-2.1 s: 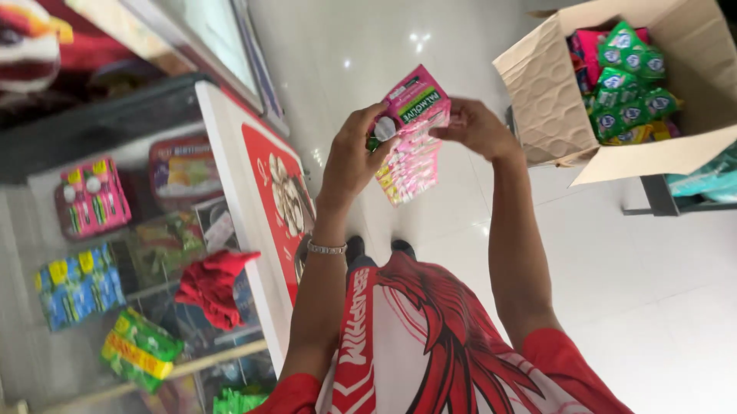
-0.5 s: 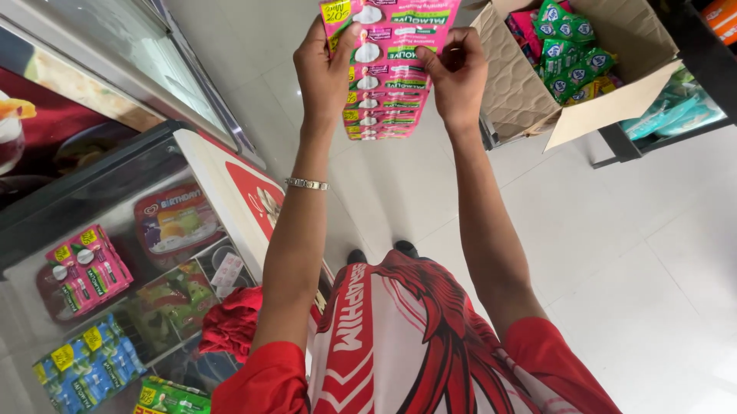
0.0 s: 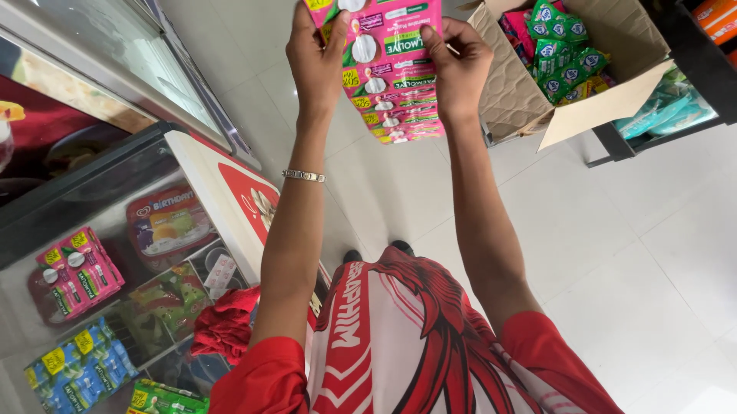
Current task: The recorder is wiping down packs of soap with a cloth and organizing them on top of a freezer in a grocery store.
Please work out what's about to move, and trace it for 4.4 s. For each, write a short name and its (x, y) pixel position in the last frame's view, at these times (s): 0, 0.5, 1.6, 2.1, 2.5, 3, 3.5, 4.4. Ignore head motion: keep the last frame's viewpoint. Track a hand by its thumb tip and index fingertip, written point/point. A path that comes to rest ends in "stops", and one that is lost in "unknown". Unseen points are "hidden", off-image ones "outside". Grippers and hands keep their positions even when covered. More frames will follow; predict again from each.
pink Palmolive sachet strip: (389, 63) (435, 92) (556, 135) (668, 131) (665, 158) (678, 205) (495, 232) (460, 143)
left hand: (346, 14)/outside (409, 92)/(393, 41) (566, 106)/(576, 68) (628, 131)/(640, 109) (630, 143)/(628, 133) (628, 152)/(670, 138) (510, 201)/(546, 201) (464, 98)/(475, 113)
right hand: (425, 28)/(430, 24) (503, 43)/(493, 43) (614, 116)/(634, 99) (730, 137)/(735, 132) (672, 195)/(672, 181) (633, 239)/(666, 246) (512, 263)/(532, 282) (478, 173)/(522, 215)

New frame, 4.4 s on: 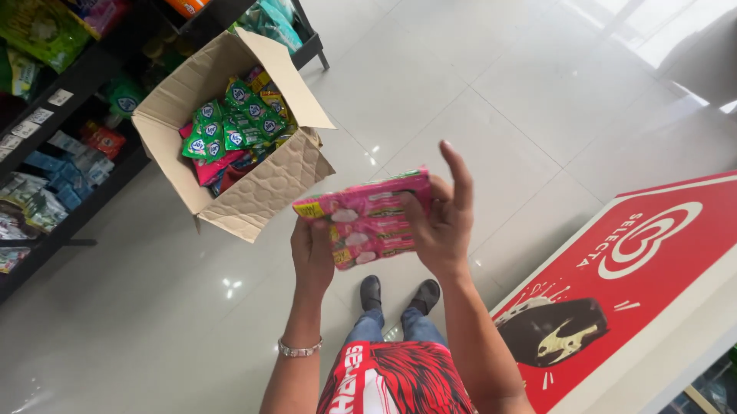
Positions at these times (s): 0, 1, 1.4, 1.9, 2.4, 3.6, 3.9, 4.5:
pink Palmolive sachet strip: (371, 219) (415, 193) (432, 178) (443, 163) (509, 147) outside outside outside
left hand: (320, 221)/(330, 204) (377, 190)/(374, 196) (395, 187)/(400, 185) (405, 182)/(399, 179) (477, 166)/(465, 134) (702, 390)/(700, 385) outside outside
right hand: (405, 198)/(447, 147) (436, 204)/(460, 173) (452, 189)/(481, 154) (462, 180)/(510, 137) (522, 169)/(607, 136) outside outside outside

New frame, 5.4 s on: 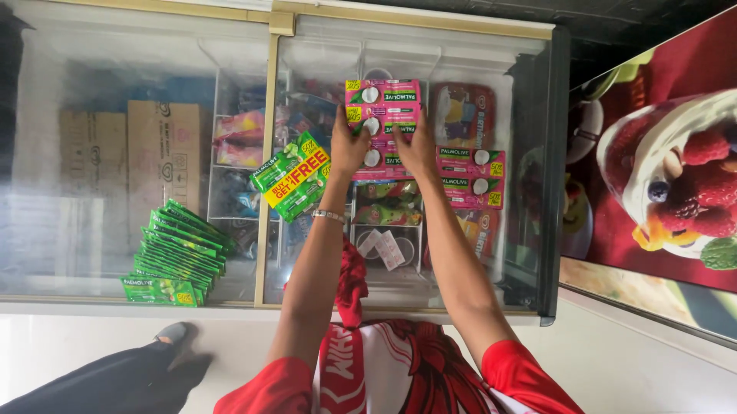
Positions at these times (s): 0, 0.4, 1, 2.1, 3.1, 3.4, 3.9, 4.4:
pink Palmolive sachet strip: (383, 127) (387, 122) (424, 137) (437, 230) (443, 112) (439, 95) (389, 100) (389, 100)
pink Palmolive sachet strip: (470, 178) (470, 178) (470, 178) (470, 178) (470, 178) (470, 178) (455, 143) (458, 169)
left hand: (363, 128)/(332, 104) (366, 132)/(342, 98) (390, 140)/(370, 100) (411, 202)/(421, 187) (430, 88)/(404, 65) (415, 99)/(391, 73) (460, 164)/(447, 141) (462, 193)/(440, 174)
right hand: (398, 121)/(429, 99) (409, 119)/(424, 98) (441, 150)/(467, 121) (454, 228)/(451, 211) (454, 102)/(476, 93) (447, 93)/(480, 71) (472, 130)/(515, 106) (480, 173)/(509, 159)

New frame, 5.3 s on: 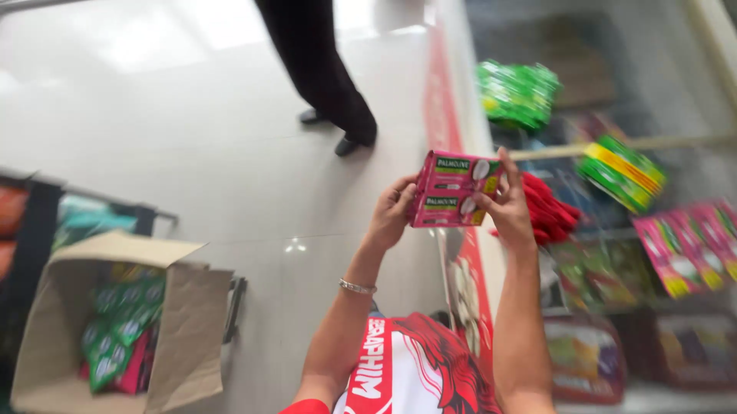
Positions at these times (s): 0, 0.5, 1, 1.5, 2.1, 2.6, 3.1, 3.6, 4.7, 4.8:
pink Palmolive sachet strip: (455, 190) (321, 230) (293, 221) (282, 227) (282, 229) (278, 235) (266, 240) (257, 224) (382, 134) (392, 138)
red cloth: (548, 212) (548, 212) (548, 212) (548, 212) (548, 212) hidden hidden hidden (511, 143) (512, 161)
left hand: (410, 186)/(422, 178) (269, 234)/(299, 220) (240, 237)/(258, 212) (223, 245)/(238, 228) (260, 253)/(258, 237) (253, 258)/(260, 245) (216, 261)/(215, 251) (213, 244)/(216, 233) (360, 156)/(369, 133) (367, 153)/(376, 134)
right hand: (475, 195)/(499, 153) (328, 221)/(311, 187) (295, 208)/(282, 171) (309, 203)/(300, 203) (294, 197)/(278, 191) (276, 196)/(264, 185) (298, 205)/(282, 198) (291, 221)/(277, 208) (503, 152)/(517, 123) (519, 156)/(524, 135)

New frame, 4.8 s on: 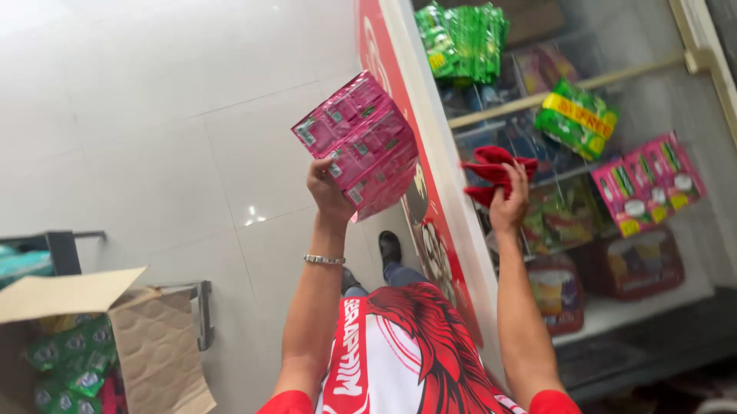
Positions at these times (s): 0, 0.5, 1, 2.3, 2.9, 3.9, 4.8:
pink Palmolive sachet strip: (359, 144) (323, 153) (250, 96) outside outside outside outside
red cloth: (497, 173) (277, 73) outside outside outside outside outside
left hand: (328, 158)/(341, 138) (271, 162)/(313, 120) (213, 112)/(231, 75) outside outside outside outside
right hand: (499, 179)/(507, 158) (324, 120)/(312, 100) (230, 63)/(213, 49) outside outside outside outside

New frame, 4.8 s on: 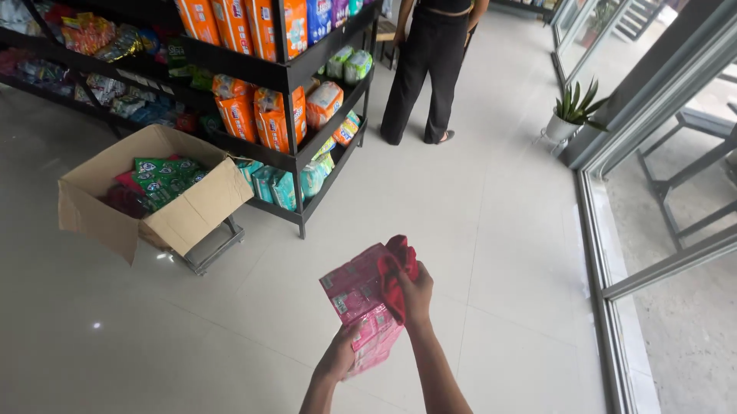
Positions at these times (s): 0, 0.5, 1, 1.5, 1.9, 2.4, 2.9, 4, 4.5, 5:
pink Palmolive sachet strip: (360, 305) (341, 305) (348, 336) (400, 406) (368, 327) (423, 338) (463, 364) (424, 363) (401, 369) (396, 405)
red cloth: (397, 274) (375, 324) (392, 315) (395, 336) (409, 342) (474, 293) (456, 337) (445, 304) (426, 296) (402, 334)
left hand: (356, 323)/(369, 312) (341, 329)/(353, 317) (372, 336)/(383, 319) (384, 350)/(390, 333) (379, 337)/(390, 326) (394, 349)/(403, 330) (415, 364)/(415, 333) (403, 354)/(409, 313) (368, 336)/(374, 316) (351, 345)/(363, 323)
right hand: (399, 274)/(400, 267) (381, 329)/(394, 298) (391, 329)/(397, 296) (393, 348)/(399, 322) (394, 354)/(409, 322) (455, 307)/(455, 296) (452, 361)/(451, 323) (442, 321)/(441, 288) (430, 313)/(425, 291) (409, 357)/(411, 315)

